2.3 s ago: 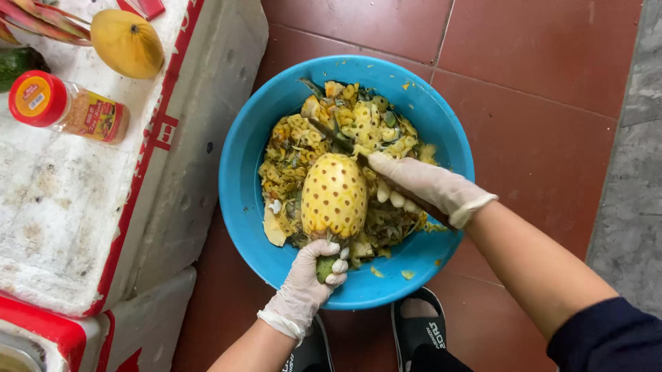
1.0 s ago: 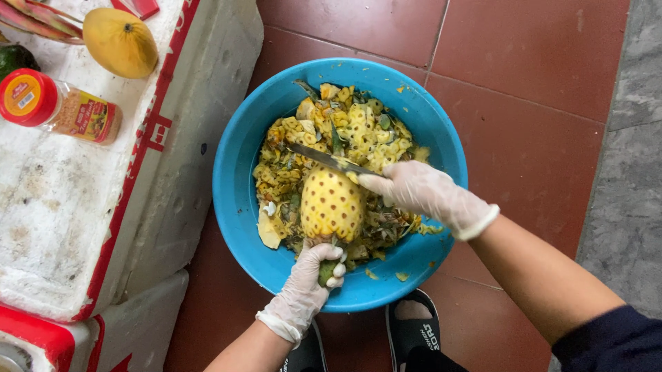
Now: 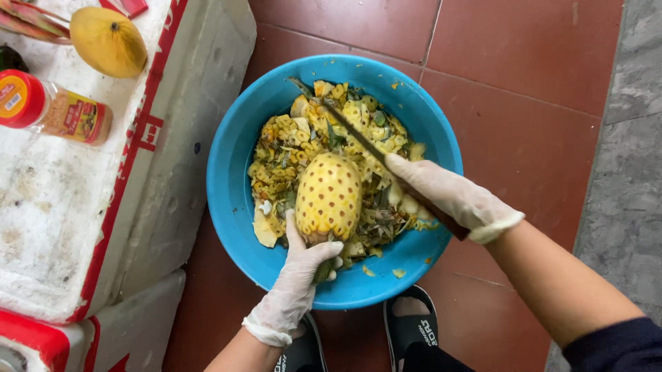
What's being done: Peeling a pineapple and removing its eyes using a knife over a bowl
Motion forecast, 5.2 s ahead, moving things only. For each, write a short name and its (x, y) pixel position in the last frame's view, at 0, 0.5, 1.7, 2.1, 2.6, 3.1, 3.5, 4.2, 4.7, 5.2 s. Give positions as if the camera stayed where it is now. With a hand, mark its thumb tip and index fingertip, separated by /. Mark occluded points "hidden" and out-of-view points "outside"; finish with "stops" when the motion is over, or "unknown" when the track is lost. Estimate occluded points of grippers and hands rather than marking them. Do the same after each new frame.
knife with wooden handle: (389, 167) (383, 220) (369, 204) (380, 173) (385, 231) (377, 210) (365, 182) (361, 191) (361, 175) (376, 187)
left hand: (341, 245)/(288, 211) (338, 241)/(314, 233) (344, 238)/(335, 238) (338, 242)/(332, 243) (339, 236)/(340, 224) (345, 244)/(337, 245) (342, 247)/(336, 247) (340, 249)/(333, 252) stops
right hand: (385, 155)/(395, 201) (390, 242)/(421, 238) (369, 221)/(401, 221) (379, 154)/(385, 206) (386, 253)/(419, 249) (384, 226)/(403, 241) (362, 188)/(393, 207) (360, 201)/(384, 191) (352, 177)/(380, 202) (370, 190)/(405, 210)

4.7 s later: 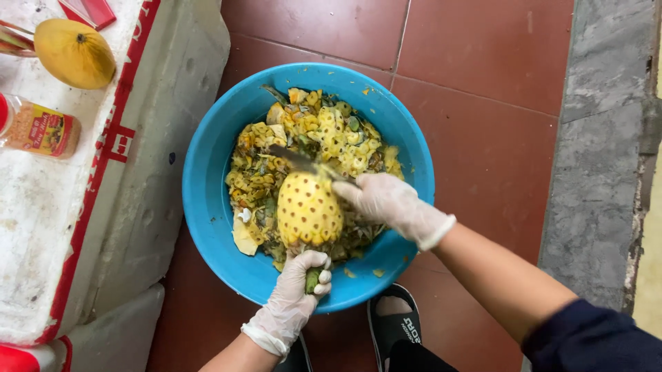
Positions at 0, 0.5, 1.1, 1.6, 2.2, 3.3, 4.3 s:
knife with wooden handle: (339, 179) (354, 190) (373, 175) (365, 235) (360, 220) (360, 221) (354, 208)
left hand: (325, 260)/(315, 261) (322, 260)/(316, 262) (322, 255)/(273, 219) (322, 245)/(312, 236) (331, 253)/(306, 240) stops
right hand: (330, 181)/(359, 205) (348, 193)/(383, 211) (368, 165)/(378, 211) (370, 258)/(401, 246) (362, 237)/(389, 237) (355, 241)/(387, 233) (350, 223)/(382, 225)

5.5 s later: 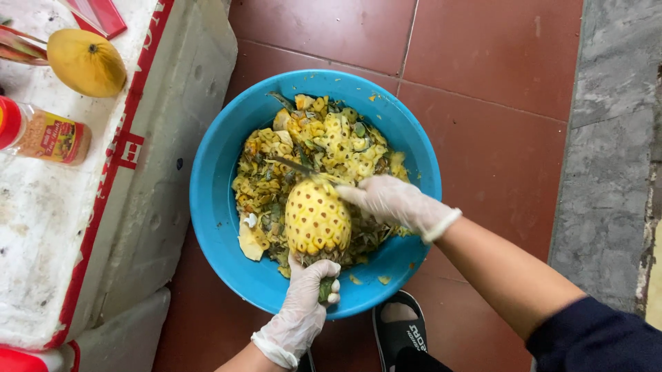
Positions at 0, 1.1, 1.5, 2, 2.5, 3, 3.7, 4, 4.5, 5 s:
knife with wooden handle: (343, 183) (351, 214) (364, 224) (363, 224) (357, 212) (334, 188) (377, 198) (367, 229) (362, 226) (357, 218)
left hand: (335, 270)/(311, 247) (332, 250)/(324, 252) (333, 253)/(326, 250) (334, 256)/(327, 253) (335, 263)/(328, 264) (328, 267)/(321, 269) (328, 266)/(281, 229) (328, 259)/(317, 257) (339, 257)/(329, 255) (344, 262)/(328, 255)
right hand: (334, 187)/(364, 211) (347, 231)/(381, 228) (356, 241)/(390, 237) (356, 241)/(390, 238) (350, 224)/(385, 230) (329, 192)/(359, 214) (370, 180)/(377, 226) (370, 248)/(386, 242) (355, 243)/(387, 237) (349, 231)/(384, 233)

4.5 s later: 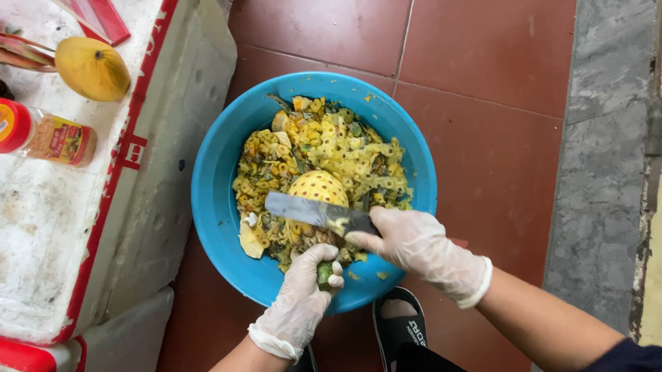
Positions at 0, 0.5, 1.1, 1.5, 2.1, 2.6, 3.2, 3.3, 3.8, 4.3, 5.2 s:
knife with wooden handle: (358, 221) (353, 214) (357, 212) (352, 203) (351, 195) (385, 197) (367, 228) (360, 224) (351, 198) (424, 255) (429, 242)
left hand: (336, 252)/(326, 250) (341, 257)/(326, 250) (338, 260)/(317, 249) (337, 263)/(325, 258) (334, 267)/(326, 266) (324, 264)/(320, 265) (330, 254)/(325, 250) (330, 252)/(329, 245) (338, 258)/(329, 257) (321, 253)/(317, 255) (323, 254)/(322, 254)
right hand: (351, 237)/(383, 231) (345, 226)/(380, 228) (352, 224)/(383, 228) (347, 214)/(378, 223) (343, 202)/(372, 220) (373, 175)/(384, 224) (358, 246)/(393, 237) (352, 241)/(388, 233) (336, 210)/(373, 216) (403, 214)/(404, 255) (431, 223)/(430, 264)

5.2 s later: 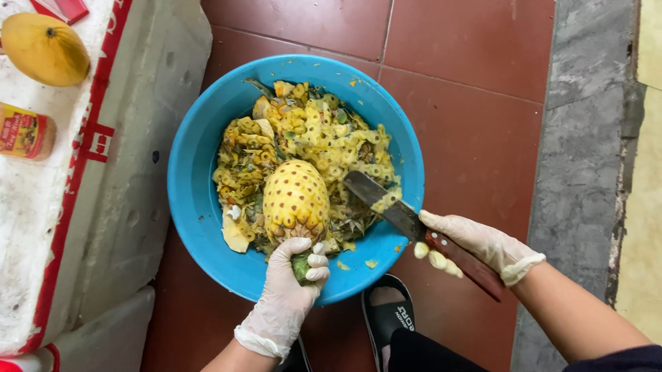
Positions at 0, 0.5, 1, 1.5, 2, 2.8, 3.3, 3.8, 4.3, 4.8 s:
knife with wooden handle: (416, 229) (523, 278) (457, 210) (461, 183) (353, 224) (333, 189) (334, 198) (328, 176) (323, 169) (339, 190)
left hand: (309, 245)/(308, 245) (308, 246)/(305, 244) (308, 246)/(308, 242) (307, 246)/(302, 244) (316, 245)/(306, 243) (325, 252)/(320, 253) (322, 256)/(316, 255) (320, 257)/(315, 258) (320, 257)/(315, 257) (323, 257)/(316, 251)
right hand: (418, 210)/(417, 251) (537, 264)/(519, 273) (451, 231)/(466, 221) (464, 211)/(456, 201) (358, 244)/(387, 234) (328, 199)/(358, 205) (329, 209)/(360, 212) (329, 179)/(360, 200) (320, 169)/(347, 200) (335, 201)/(372, 206)

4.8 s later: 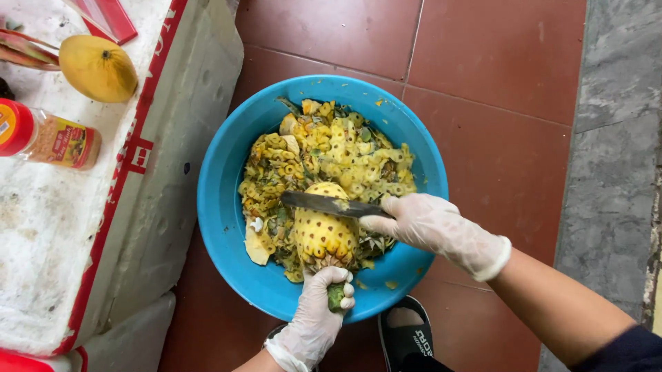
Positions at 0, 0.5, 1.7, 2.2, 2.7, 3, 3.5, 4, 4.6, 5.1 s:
knife with wooden handle: (364, 210) (368, 194) (378, 249) (371, 217) (353, 219) (376, 236) (367, 226) (360, 209) (354, 195) (375, 242)
left hand: (344, 275)/(336, 268) (347, 271)/(299, 249) (343, 261)/(340, 248) (347, 263)/(338, 261) (349, 262)/(342, 261) (347, 263)/(338, 263) (347, 268)/(343, 266) (348, 276)/(342, 273) (344, 274)/(340, 274) (335, 261)/(332, 251)
right hand: (360, 221)/(396, 227) (366, 192)/(379, 208) (376, 270)/(410, 254) (379, 233)/(397, 240) (355, 233)/(382, 233) (374, 252)/(404, 252) (365, 238)/(392, 238) (352, 218)/(386, 231) (349, 191)/(377, 226) (383, 263)/(404, 252)

